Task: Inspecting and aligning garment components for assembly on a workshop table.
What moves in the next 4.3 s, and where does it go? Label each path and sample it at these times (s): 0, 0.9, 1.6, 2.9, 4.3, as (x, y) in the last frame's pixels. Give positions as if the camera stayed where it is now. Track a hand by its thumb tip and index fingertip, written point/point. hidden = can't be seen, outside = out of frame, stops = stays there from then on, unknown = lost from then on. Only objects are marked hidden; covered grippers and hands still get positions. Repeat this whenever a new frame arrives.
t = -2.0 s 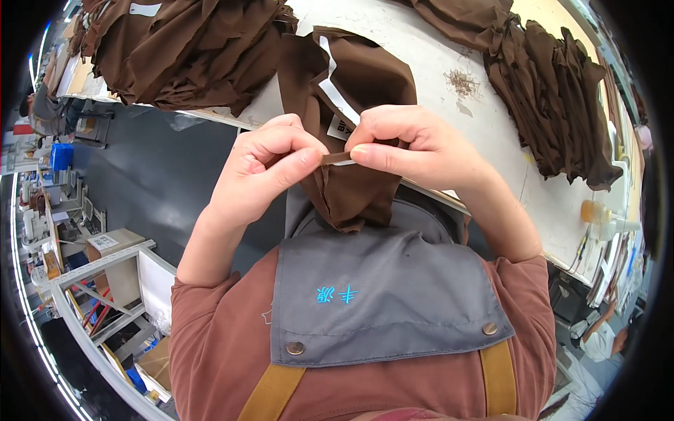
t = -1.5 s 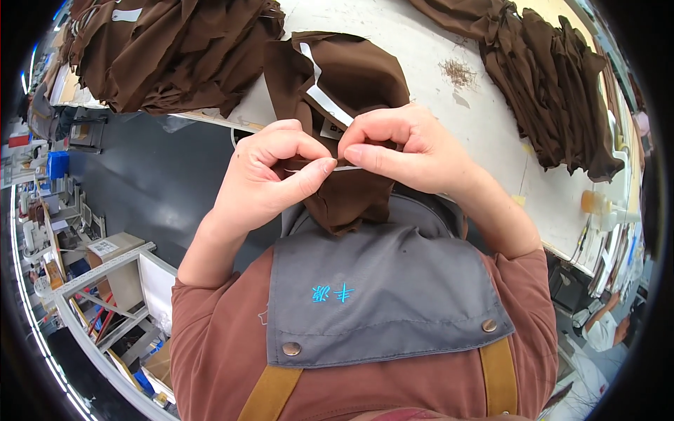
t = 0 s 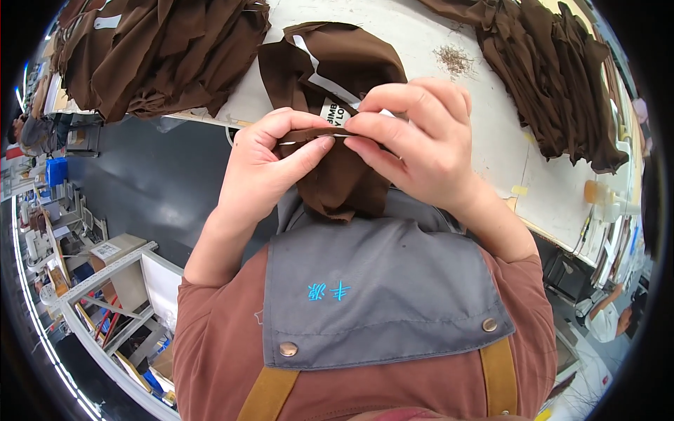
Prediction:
left hand: (327, 142)/(328, 126) (341, 141)/(338, 136) (335, 150)/(333, 147) (343, 142)/(347, 139) (325, 127)/(327, 125)
right hand: (369, 135)/(366, 125) (364, 137)/(361, 127) (366, 153)/(365, 126) (362, 138)/(367, 140) (370, 135)/(373, 134)

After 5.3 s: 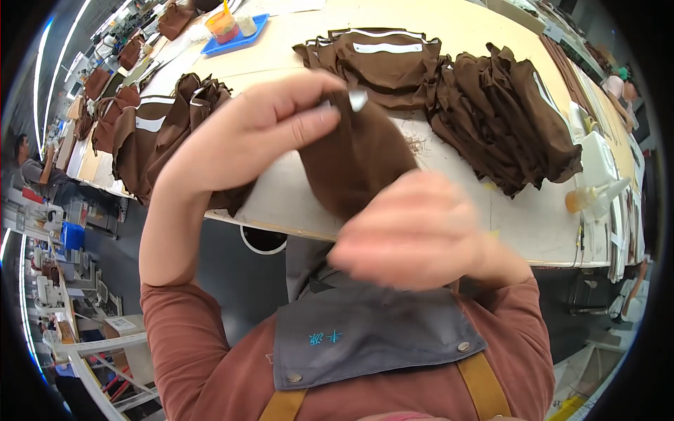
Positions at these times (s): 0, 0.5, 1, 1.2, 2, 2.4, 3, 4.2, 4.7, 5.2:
brown fabric lining with white tape: (356, 156) (348, 217) (344, 216) (343, 216) (349, 215) (351, 218) (357, 134) (345, 191) (345, 193) (343, 199)
left hand: (329, 119)/(346, 104) (317, 189)/(324, 176) (319, 190)/(320, 191) (321, 194)/(322, 196) (324, 190)/(331, 206) (329, 197)/(332, 206) (289, 113)/(293, 105) (307, 180)/(325, 173) (320, 186)/(328, 178) (325, 188)/(329, 185)
right hand: (373, 248)/(344, 236) (346, 202)/(334, 177) (351, 185)/(352, 187) (349, 193)/(350, 193) (354, 193)/(351, 198) (368, 188)/(364, 202) (404, 84)/(402, 84) (366, 163)/(368, 160) (365, 175)/(362, 170) (360, 186)/(347, 175)

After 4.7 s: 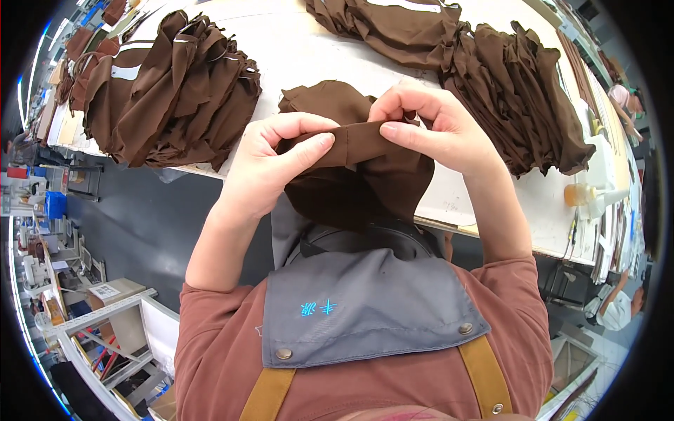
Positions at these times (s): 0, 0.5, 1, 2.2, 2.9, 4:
left hand: (326, 141)/(335, 133) (333, 144)/(337, 141) (316, 135)/(333, 133) (332, 154)/(333, 150) (332, 146)/(338, 139) (326, 153)/(331, 132)
right hand: (383, 134)/(378, 127) (376, 145)/(361, 131) (375, 142)/(357, 128) (366, 152)/(353, 144) (378, 146)/(359, 138) (374, 134)/(371, 134)

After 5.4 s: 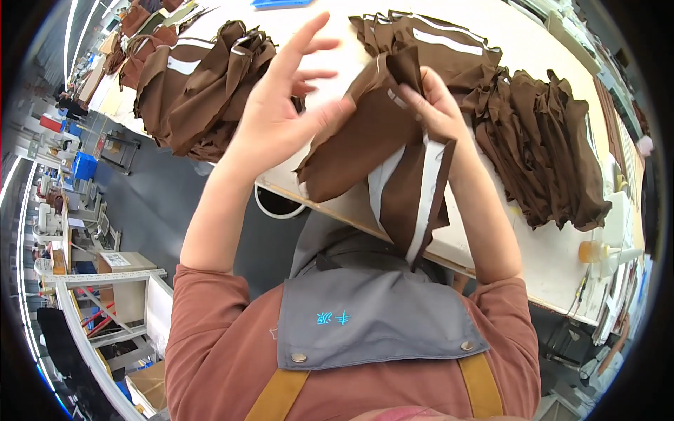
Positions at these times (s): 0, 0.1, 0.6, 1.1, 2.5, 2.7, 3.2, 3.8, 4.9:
brown fabric lining with white tape: (384, 142) (379, 152) (397, 134) (201, 67) (200, 89) stops
brown fabric lining with white tape: (448, 58) (448, 58) (448, 58) (448, 58) (378, 96) (363, 146) (347, 176) (334, 174) (354, 179)
left hand: (346, 112)/(336, 35) (357, 135)/(348, 60) (342, 70)/(345, 58) (126, 34)/(121, 35) (328, 155)/(338, 127) (337, 175)/(338, 149) (319, 204)/(321, 195) (309, 201)/(309, 193) (328, 198)/(329, 203)
right hand: (403, 91)/(397, 78) (401, 97)/(395, 81) (427, 95)/(425, 72) (431, 115)/(425, 114) (398, 133)/(406, 126) (367, 194)/(371, 187) (346, 185)/(341, 168) (322, 183)/(305, 175) (377, 172)/(368, 162)

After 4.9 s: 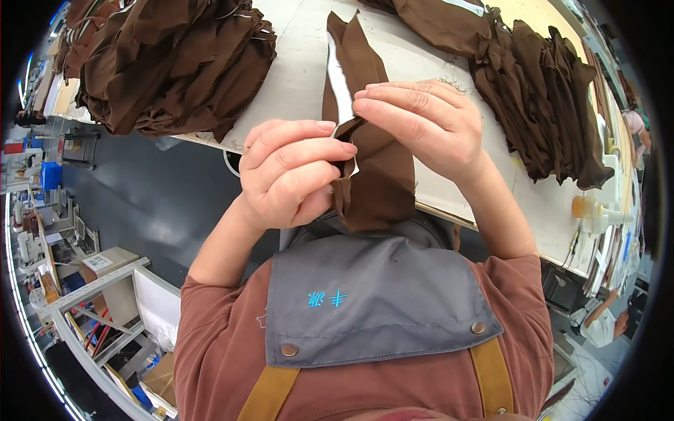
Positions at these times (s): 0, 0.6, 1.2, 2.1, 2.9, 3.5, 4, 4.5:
brown fabric lining with white tape: (369, 137) (353, 129) (360, 136) (361, 140) (365, 141) (381, 87) (402, 148) (354, 162)
left hand: (325, 162)/(330, 169) (335, 154)/(337, 144) (354, 161)/(353, 162) (358, 164)/(353, 169) (363, 180)/(359, 175) outside (395, 150)/(402, 121) (328, 119)/(325, 105)
right hand: (385, 123)/(374, 111) (394, 156)/(400, 137) (391, 164)/(387, 158) (386, 165)/(383, 166) (393, 181)/(388, 178) (318, 242)/(310, 237) (417, 156)/(435, 61) (384, 142)/(389, 105)

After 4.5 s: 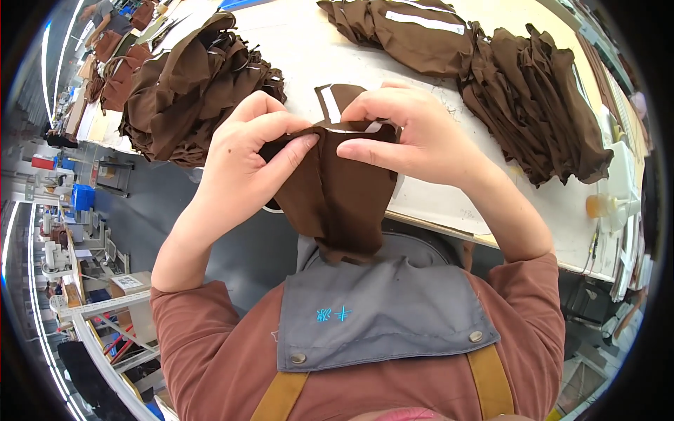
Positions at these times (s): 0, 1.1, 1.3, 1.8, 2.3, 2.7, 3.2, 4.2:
brown fabric lining with white tape: (339, 179) (356, 179) (355, 179) (360, 177) (361, 175) (365, 177) (367, 176) (377, 86)
left hand: (307, 144)/(305, 134) (323, 159)/(322, 163) (321, 163)/(322, 165) (335, 167)/(333, 170) (334, 167)/(332, 170) (338, 173)/(334, 175) (340, 171)/(341, 175) (338, 14)/(350, 22)
right hand: (344, 155)/(353, 128) (361, 162)/(362, 160) (372, 156)/(367, 159) (365, 160)/(367, 162) (363, 165)/(363, 164) (376, 174)/(379, 172) (374, 173)/(369, 170) (426, 112)/(446, 63)

